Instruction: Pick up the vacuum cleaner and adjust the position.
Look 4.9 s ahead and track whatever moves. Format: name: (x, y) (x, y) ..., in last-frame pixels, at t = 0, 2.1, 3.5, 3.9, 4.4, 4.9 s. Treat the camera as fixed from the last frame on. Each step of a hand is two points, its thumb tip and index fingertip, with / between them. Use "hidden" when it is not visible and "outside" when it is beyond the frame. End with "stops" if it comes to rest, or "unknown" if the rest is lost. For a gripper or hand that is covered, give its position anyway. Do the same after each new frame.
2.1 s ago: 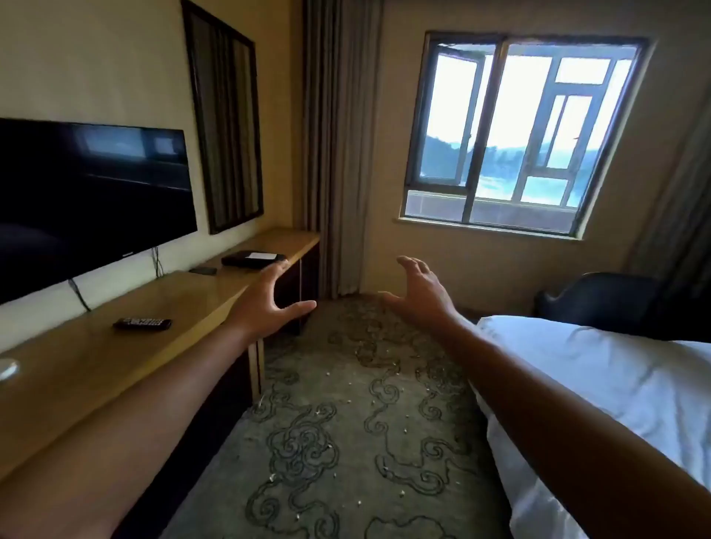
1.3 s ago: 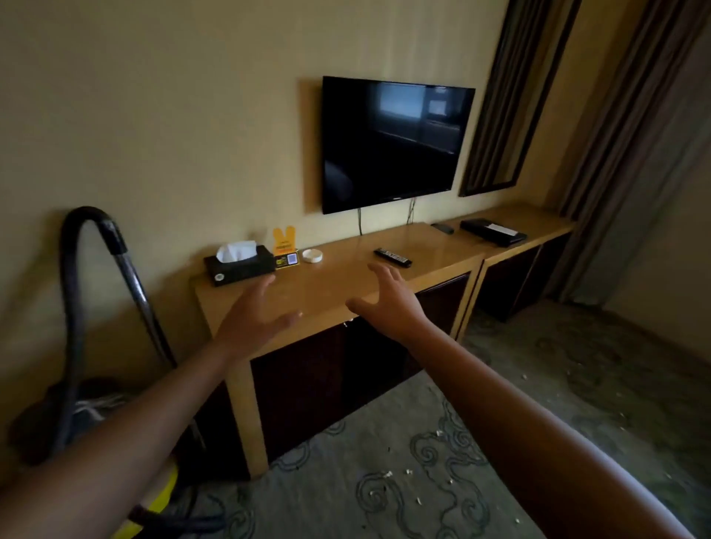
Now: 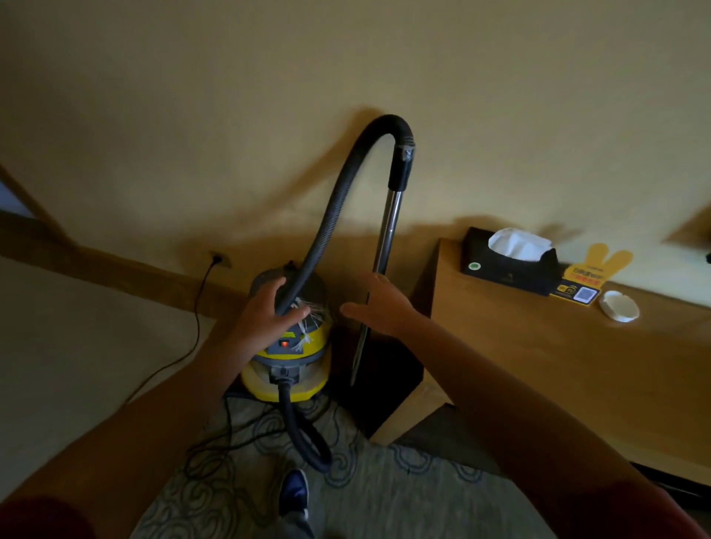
metal vacuum wand with floor nozzle and hose: (384, 244) (407, 296) outside outside (543, 531) outside
left hand: (309, 306)/(283, 278) (276, 279)/(266, 263) (290, 483)/(290, 429) (259, 460)/(261, 432) (295, 411)/(298, 374) (309, 476)/(313, 424)
right hand: (341, 307)/(360, 274) (359, 312)/(369, 302) outside outside outside/(449, 520) outside

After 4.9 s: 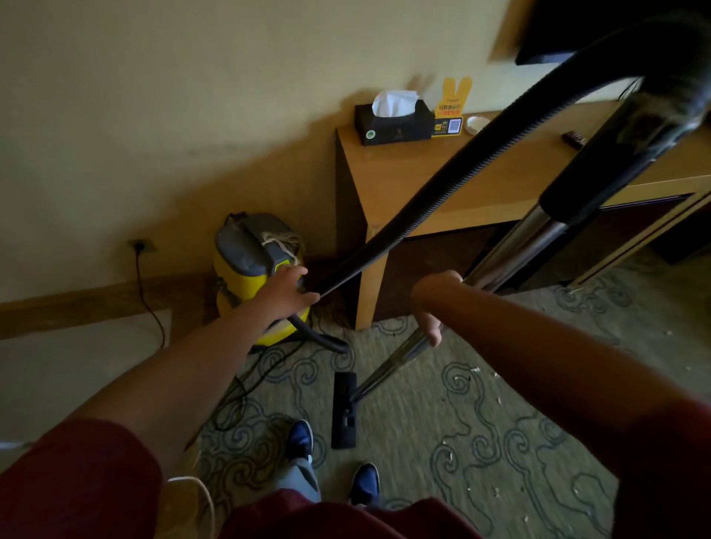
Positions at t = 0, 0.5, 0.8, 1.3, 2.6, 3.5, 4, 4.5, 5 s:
yellow and grey vacuum cleaner canister: (258, 269) (258, 269) (258, 269) (258, 269) (255, 256) (253, 265) (264, 339) (283, 466) (334, 505)
metal vacuum wand with floor nozzle and hose: (478, 283) (440, 291) (422, 274) (381, 236) (373, 224) (444, 292) (514, 422) outside outside
left hand: (318, 293)/(304, 270) (281, 290)/(264, 271) (269, 265)/(256, 249) (265, 230)/(251, 225) (260, 232)/(247, 242) (241, 220)/(255, 234) unknown
right hand: (429, 344)/(428, 306) (401, 339)/(402, 314) (386, 310)/(393, 292) (340, 262)/(352, 256) (332, 248)/(340, 244) (388, 336)/(400, 320) unknown

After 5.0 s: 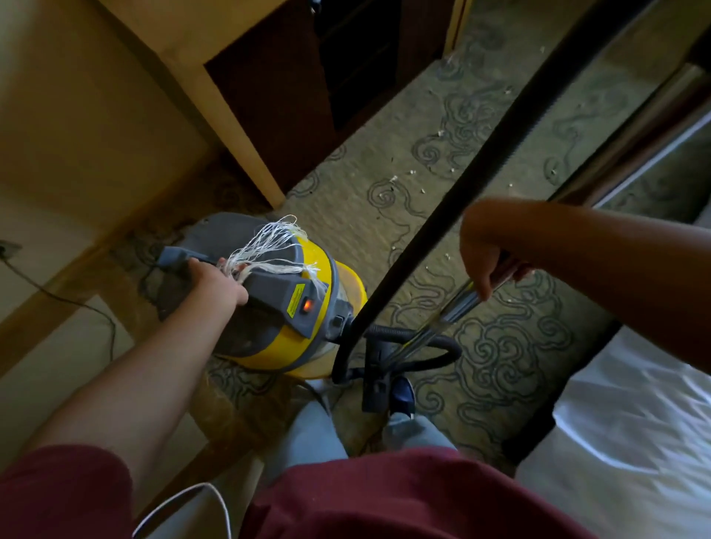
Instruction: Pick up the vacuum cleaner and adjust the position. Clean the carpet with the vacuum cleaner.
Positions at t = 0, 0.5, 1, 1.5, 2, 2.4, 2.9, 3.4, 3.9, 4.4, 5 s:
yellow and grey vacuum cleaner canister: (261, 295) (230, 229) (225, 223) (228, 227) (235, 234) stops
metal vacuum wand with floor nozzle and hose: (533, 233) (418, 197) (375, 192) (378, 175) (461, 178) (664, 261) (655, 430) outside (600, 447) (493, 396) (454, 401)
left hand: (239, 265)/(190, 257) (191, 193)/(219, 195) (203, 195)/(210, 202) (207, 201)/(219, 208) (258, 204)/(247, 213) (310, 207)/(298, 216) (315, 224)/(307, 230) (411, 220)/(403, 240) (533, 347)/(506, 345) (495, 337)/(479, 338) (433, 328)/(425, 319)
right hand: (490, 296)/(511, 278) (389, 237)/(406, 222) (356, 220)/(368, 208) (350, 215)/(352, 194) (407, 237)/(414, 218) (551, 307)/(589, 298) (606, 473)/(692, 489) outside (590, 493)/(608, 499) (485, 440)/(503, 449) (439, 433)/(450, 441)

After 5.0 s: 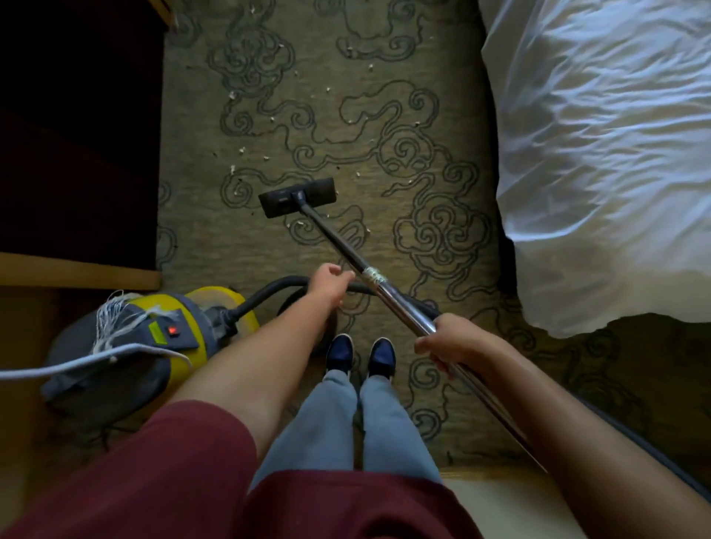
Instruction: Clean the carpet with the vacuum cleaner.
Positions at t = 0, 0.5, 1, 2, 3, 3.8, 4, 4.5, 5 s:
metal vacuum wand with floor nozzle and hose: (409, 313) (354, 305) (309, 297) (318, 293) (315, 322) (349, 396) (366, 395) (377, 399) (368, 361)
left hand: (352, 272)/(343, 270) (208, 302)/(196, 299) (174, 331)/(126, 323) (175, 354)/(129, 340) (288, 262)/(286, 258) (355, 346)/(356, 339) (376, 336)/(374, 343) (383, 337)/(379, 345) (375, 298)/(370, 304)
right hand: (418, 347)/(431, 344) (362, 335)/(372, 336) (310, 326)/(320, 326) (317, 318)/(328, 318) (309, 360)/(322, 359) (334, 467)/(353, 439) (347, 450)/(369, 426) (376, 456)/(389, 435) (348, 400)/(364, 389)

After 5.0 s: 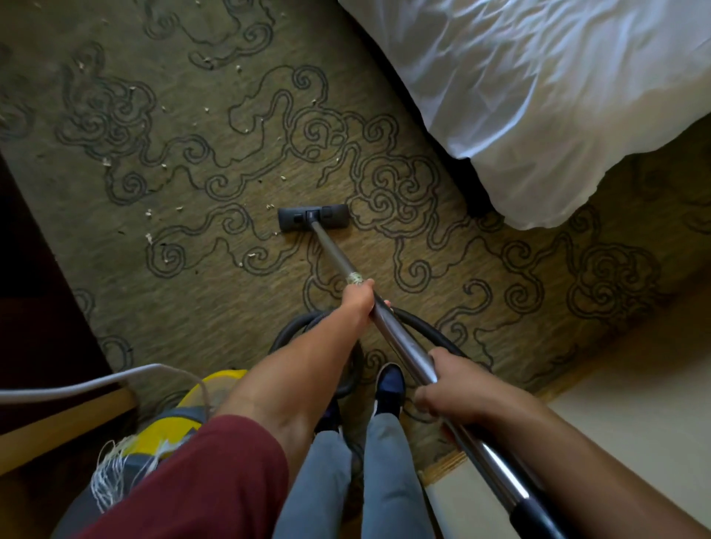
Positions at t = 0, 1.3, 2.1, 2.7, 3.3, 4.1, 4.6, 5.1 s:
metal vacuum wand with floor nozzle and hose: (405, 345) (387, 92) (354, 21) outside outside (426, 117) (478, 158) (402, 80)
left hand: (374, 281)/(372, 291) (366, 71)/(360, 88) (339, 19)/(335, 33) outside outside (397, 109)/(393, 119) (448, 146)/(437, 148) (377, 75)/(369, 76)
right hand: (415, 393)/(423, 372) (395, 86)/(403, 85) (359, 2)/(368, 8) outside outside (454, 111)/(458, 113) (519, 163)/(516, 158) (419, 68)/(423, 72)

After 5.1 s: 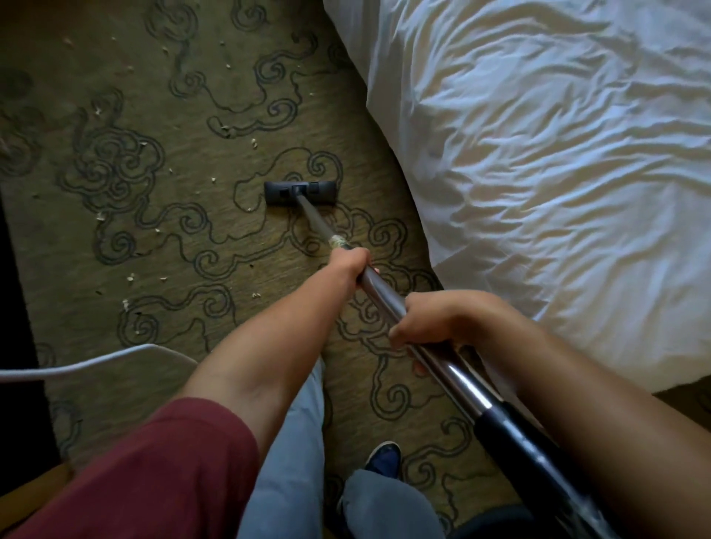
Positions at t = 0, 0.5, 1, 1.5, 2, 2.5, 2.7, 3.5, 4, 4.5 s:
metal vacuum wand with floor nozzle and hose: (387, 300) (294, 137) (271, 21) outside outside outside outside outside outside outside
left hand: (367, 263)/(360, 256) (291, 123)/(289, 128) (270, 30)/(264, 24) outside outside outside outside outside outside outside
right hand: (395, 341)/(404, 323) (273, 138)/(294, 142) (250, 6)/(269, 5) outside outside outside outside outside outside outside

